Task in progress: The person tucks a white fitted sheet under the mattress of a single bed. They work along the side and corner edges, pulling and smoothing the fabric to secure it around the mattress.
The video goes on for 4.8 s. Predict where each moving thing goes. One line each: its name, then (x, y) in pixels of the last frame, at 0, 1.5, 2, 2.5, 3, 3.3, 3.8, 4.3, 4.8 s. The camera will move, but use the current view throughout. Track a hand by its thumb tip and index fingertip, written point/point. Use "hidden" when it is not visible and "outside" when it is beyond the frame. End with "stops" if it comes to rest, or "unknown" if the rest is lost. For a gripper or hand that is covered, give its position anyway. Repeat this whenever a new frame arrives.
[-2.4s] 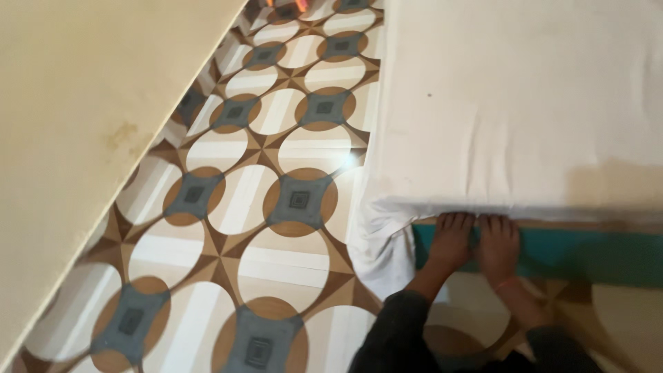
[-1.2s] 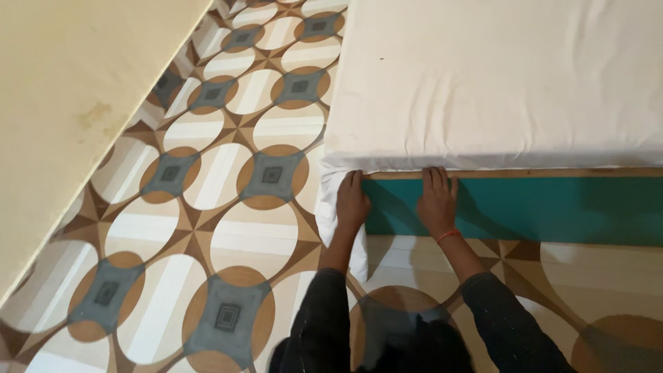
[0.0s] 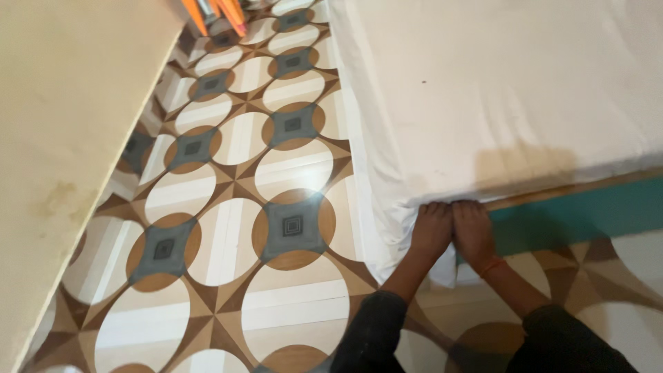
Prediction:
white bed sheet: (492, 93) (516, 110) (475, 118) (393, 103) (395, 91) (384, 78) (372, 87) (377, 74) (393, 40)
left hand: (448, 221)/(449, 215) (406, 225)/(411, 216) (410, 245)/(411, 243) (387, 288)/(400, 281) (370, 314)/(377, 315) (373, 254)/(376, 253) (367, 260)/(383, 259) (362, 255)/(372, 263) (419, 277)/(430, 277)
right hand: (453, 219)/(452, 204) (445, 239)/(441, 220) (423, 254)/(423, 242) (407, 299)/(403, 292) (392, 297)/(403, 275) (392, 292)/(408, 268) (389, 292)/(390, 275) (402, 302)/(405, 278) (385, 312)/(407, 320)

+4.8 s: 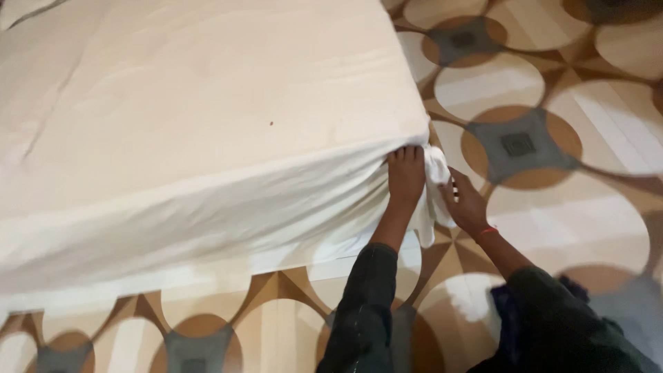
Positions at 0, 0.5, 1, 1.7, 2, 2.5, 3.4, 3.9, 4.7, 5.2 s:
white bed sheet: (207, 124) (228, 124) (225, 147) (220, 135) (221, 139) (236, 132) (221, 145) (214, 151) (213, 146) (210, 147)
left hand: (417, 160)/(418, 151) (424, 163)/(445, 143) (381, 222)/(389, 195) (384, 210)/(383, 188) (394, 202)/(390, 193) (433, 249)/(432, 221) (387, 196)/(388, 177) (388, 209)/(388, 195) (402, 220)/(394, 191) (397, 200)/(400, 177)
right hand: (444, 187)/(448, 169) (464, 183)/(483, 158) (433, 197)/(423, 177) (415, 196)/(415, 179) (410, 199)/(417, 184) (412, 182)/(420, 170) (436, 199)/(427, 177) (438, 200)/(423, 186) (438, 189)/(422, 180) (430, 175)/(433, 171)

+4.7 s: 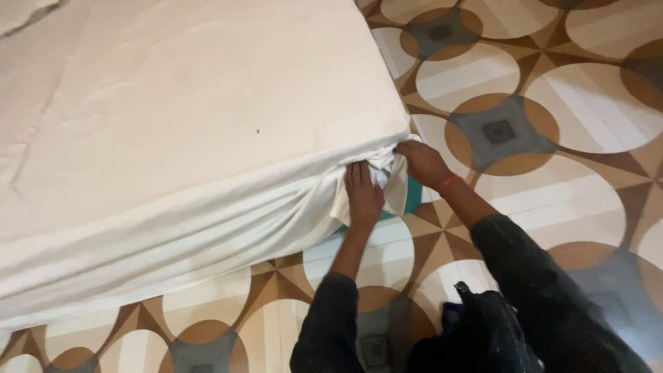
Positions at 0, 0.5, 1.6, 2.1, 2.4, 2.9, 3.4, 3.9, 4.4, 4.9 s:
white bed sheet: (192, 135) (189, 136) (199, 139) (197, 149) (201, 144) (200, 143) (207, 149) (214, 138) (210, 137) (195, 131)
left hand: (381, 192)/(371, 165) (376, 174)/(378, 153) (388, 178)/(384, 155) (410, 189)/(410, 159) (409, 167)/(410, 144) (408, 165)/(408, 137) (410, 179)/(407, 142) (379, 180)/(372, 158) (374, 189)/(373, 168) (373, 193)/(372, 170)
right hand: (413, 160)/(397, 152) (404, 146)/(406, 142) (407, 158)/(400, 150) (411, 145)/(404, 135) (426, 175)/(414, 157) (415, 172)/(409, 160) (418, 167)/(408, 151) (422, 162)/(410, 144) (420, 166)/(405, 154) (411, 187)/(399, 155)

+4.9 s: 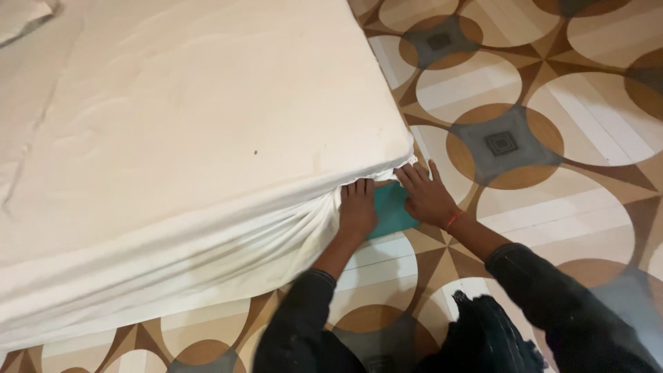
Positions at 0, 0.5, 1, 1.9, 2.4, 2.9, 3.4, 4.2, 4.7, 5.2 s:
white bed sheet: (186, 145) (190, 144) (191, 147) (183, 149) (185, 149) (189, 146) (181, 146) (178, 157) (177, 152) (169, 147)
left hand: (371, 207)/(370, 184) (384, 197)/(374, 172) (376, 189)/(375, 163) (381, 179)/(382, 171) (377, 183)/(377, 160) (376, 185)/(382, 166) (382, 182)/(382, 172) (378, 186)/(379, 161) (383, 184)/(388, 167) (383, 181)/(385, 169)
right hand: (410, 201)/(398, 170) (406, 187)/(395, 162) (410, 191)/(390, 165) (401, 193)/(389, 169) (405, 179)/(390, 160) (396, 187)/(390, 159) (392, 179)/(390, 162) (405, 163)/(397, 153) (407, 182)/(394, 166) (402, 186)/(389, 164)

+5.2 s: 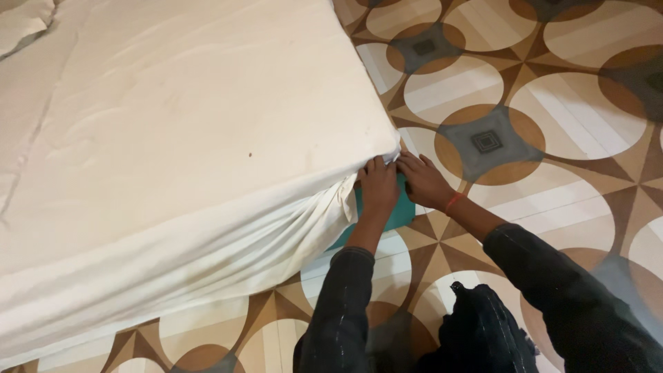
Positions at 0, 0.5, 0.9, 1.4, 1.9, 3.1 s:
white bed sheet: (181, 150) (180, 164) (185, 175) (201, 176) (200, 165) (199, 177)
left hand: (391, 180)/(392, 168) (395, 193)/(394, 162) (371, 227)/(356, 203) (350, 220)/(345, 196) (345, 212)/(346, 199) (365, 211)/(358, 187)
right hand: (411, 184)/(396, 163) (414, 169)/(403, 156) (420, 174)/(410, 157) (383, 198)/(368, 183) (373, 217)/(364, 185) (382, 199)/(370, 186)

